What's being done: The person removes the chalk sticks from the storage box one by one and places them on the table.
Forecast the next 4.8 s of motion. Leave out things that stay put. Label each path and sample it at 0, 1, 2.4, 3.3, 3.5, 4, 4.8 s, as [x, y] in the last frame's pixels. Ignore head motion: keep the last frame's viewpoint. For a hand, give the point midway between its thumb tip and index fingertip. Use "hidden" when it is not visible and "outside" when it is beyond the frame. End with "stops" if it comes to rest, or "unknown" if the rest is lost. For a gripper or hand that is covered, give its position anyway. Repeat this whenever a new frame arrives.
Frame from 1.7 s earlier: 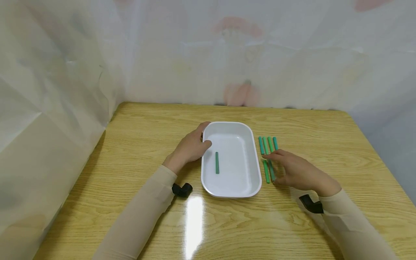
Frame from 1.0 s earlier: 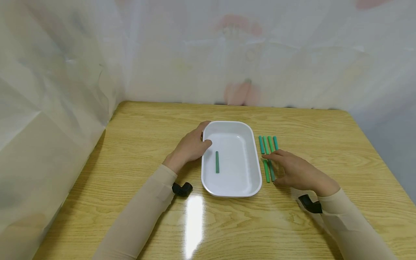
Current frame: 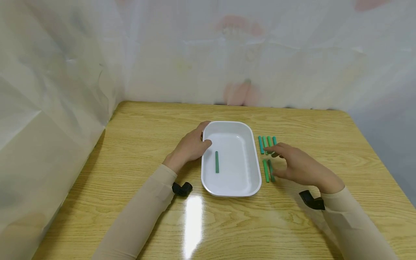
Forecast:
right hand: [269, 162] [258, 155] [233, 159] [222, 164] [220, 165] [217, 164] [216, 163]

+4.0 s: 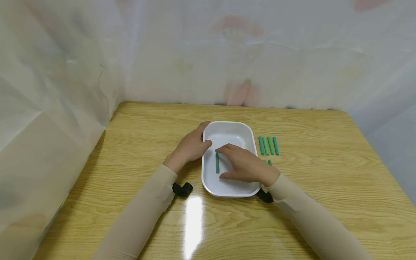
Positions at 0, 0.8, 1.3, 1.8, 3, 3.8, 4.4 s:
green chalk stick: [218, 162] [218, 162] [217, 164] [218, 164] [225, 160] [238, 155] [251, 154]
right hand: [217, 164] [216, 163] [215, 165] [215, 165] [223, 161] [237, 156] [249, 154]

